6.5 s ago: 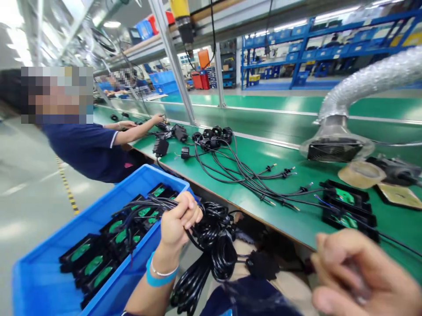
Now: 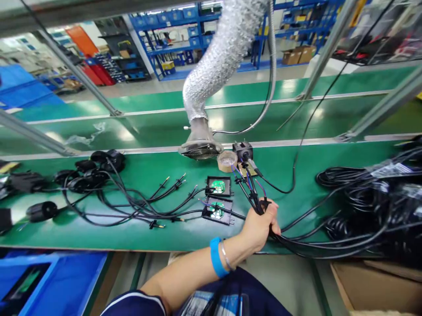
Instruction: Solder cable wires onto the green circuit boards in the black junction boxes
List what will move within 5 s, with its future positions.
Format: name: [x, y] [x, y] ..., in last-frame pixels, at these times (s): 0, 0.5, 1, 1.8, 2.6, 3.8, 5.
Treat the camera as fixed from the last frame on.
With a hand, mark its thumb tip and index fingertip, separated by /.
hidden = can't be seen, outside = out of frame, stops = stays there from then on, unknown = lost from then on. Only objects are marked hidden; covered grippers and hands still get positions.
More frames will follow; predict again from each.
bundle of black power cables: [373, 211] [349, 195] [354, 200] [354, 200] [354, 200] [354, 200] hidden
soldering iron: [254, 169] [254, 169] [254, 169] hidden hidden [229, 208] [233, 221]
black junction box with green circuit board: [218, 211] [218, 211] [217, 208] [207, 215] [207, 216] [207, 216] [218, 215]
black cable with stripped wires: hidden hidden hidden hidden hidden [242, 263] [236, 255]
left hand: [275, 202]/[274, 206] [263, 221]/[263, 206] [203, 220]/[207, 195] [204, 228]/[206, 214] [213, 186]/[220, 184] [211, 226]/[218, 228] [212, 214]/[216, 217]

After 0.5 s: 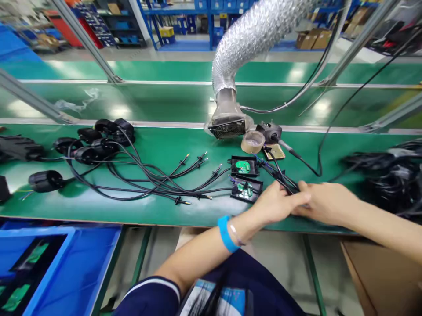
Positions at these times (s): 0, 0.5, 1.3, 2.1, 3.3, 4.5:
soldering iron: [285, 146] [285, 146] hidden hidden [268, 187] [271, 199]
black junction box with green circuit board: [246, 190] [245, 188] [237, 194] [237, 195] [237, 195] [247, 195]
black cable with stripped wires: hidden hidden hidden hidden [257, 241] [250, 234]
left hand: [312, 200]/[302, 187] [231, 198]/[233, 174] [237, 206]/[236, 192] [244, 165]/[250, 163] [245, 205]/[249, 207] [241, 194]/[244, 196]
right hand: [299, 202]/[309, 195] [261, 193]/[273, 167] unknown

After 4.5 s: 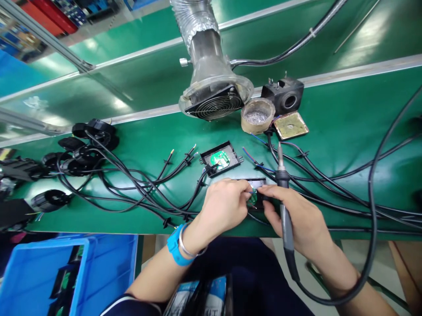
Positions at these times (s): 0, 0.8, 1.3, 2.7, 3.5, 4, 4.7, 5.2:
soldering iron: [285, 209] [326, 223] [315, 224] [307, 243] [310, 238] [297, 245] [310, 230] [286, 206]
right hand: [269, 203]/[263, 191] [313, 226]/[306, 202] [295, 219]/[290, 208] [293, 238]/[289, 225] [290, 228]/[283, 215] [285, 232]/[276, 223] [289, 224]/[286, 207] [270, 203]/[267, 198]

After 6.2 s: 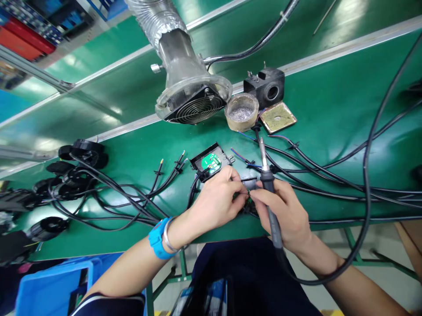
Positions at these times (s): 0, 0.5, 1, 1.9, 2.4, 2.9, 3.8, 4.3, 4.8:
soldering iron: [271, 200] [327, 243] [314, 241] [303, 251] [331, 248] [330, 203] [319, 224] [312, 236] [307, 248]
black cable with stripped wires: [257, 216] [264, 221] [263, 220] [262, 220] [266, 222] [264, 222] [265, 220] [264, 221] [262, 218]
left hand: [243, 194]/[245, 195] [244, 191]/[240, 197] [244, 193]/[238, 200] [246, 193]/[241, 198] [246, 194]/[240, 200] [239, 186]/[242, 188] [243, 191]/[238, 197] stops
right hand: [260, 199]/[252, 193] [301, 228]/[292, 205] [291, 232]/[278, 215] [287, 234]/[273, 223] [314, 238]/[306, 222] [297, 186]/[295, 173] unknown

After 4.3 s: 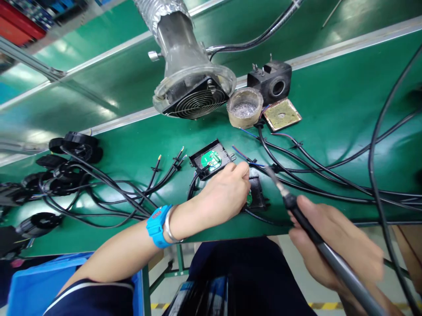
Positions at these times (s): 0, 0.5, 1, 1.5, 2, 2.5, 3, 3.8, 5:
soldering iron: [316, 239] [310, 250] [313, 256] [334, 243] [351, 219] [289, 181] [276, 177] [308, 198] [279, 163]
black junction box with green circuit board: [211, 160] [211, 160] [211, 160] [211, 160] [211, 160] [208, 156] [232, 177] [227, 174] [250, 171]
black cable with stripped wires: [265, 221] [263, 219] [264, 220] [266, 221] [268, 221] [277, 253] stops
left hand: [246, 190]/[241, 196] [245, 190]/[240, 194] [246, 189]/[240, 193] [249, 190]/[241, 194] [248, 190]/[241, 194] [224, 177]/[235, 167] [231, 193]/[246, 195] [254, 186]/[259, 195] [246, 173]/[248, 177]
right hand: [291, 224]/[295, 202] [286, 233]/[276, 217] [294, 236]/[283, 225] [313, 227]/[310, 209] [324, 216]/[340, 193] [271, 178]/[269, 174] [272, 175]/[265, 175] [266, 181]/[276, 179] [264, 175]/[265, 167]

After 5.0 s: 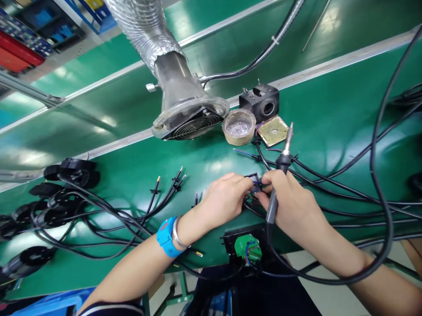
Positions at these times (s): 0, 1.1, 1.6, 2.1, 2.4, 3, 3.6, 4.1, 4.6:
soldering iron: [278, 180] [312, 221] [314, 217] [315, 231] [320, 229] [334, 231] [322, 230] [315, 226] [303, 242]
right hand: [264, 192]/[264, 184] [289, 217]/[278, 201] [288, 211]/[278, 197] [290, 220]/[280, 208] [298, 221]/[290, 203] [313, 225]/[308, 202] [297, 222]/[286, 206] [291, 219]/[279, 204] [286, 224]/[277, 215]

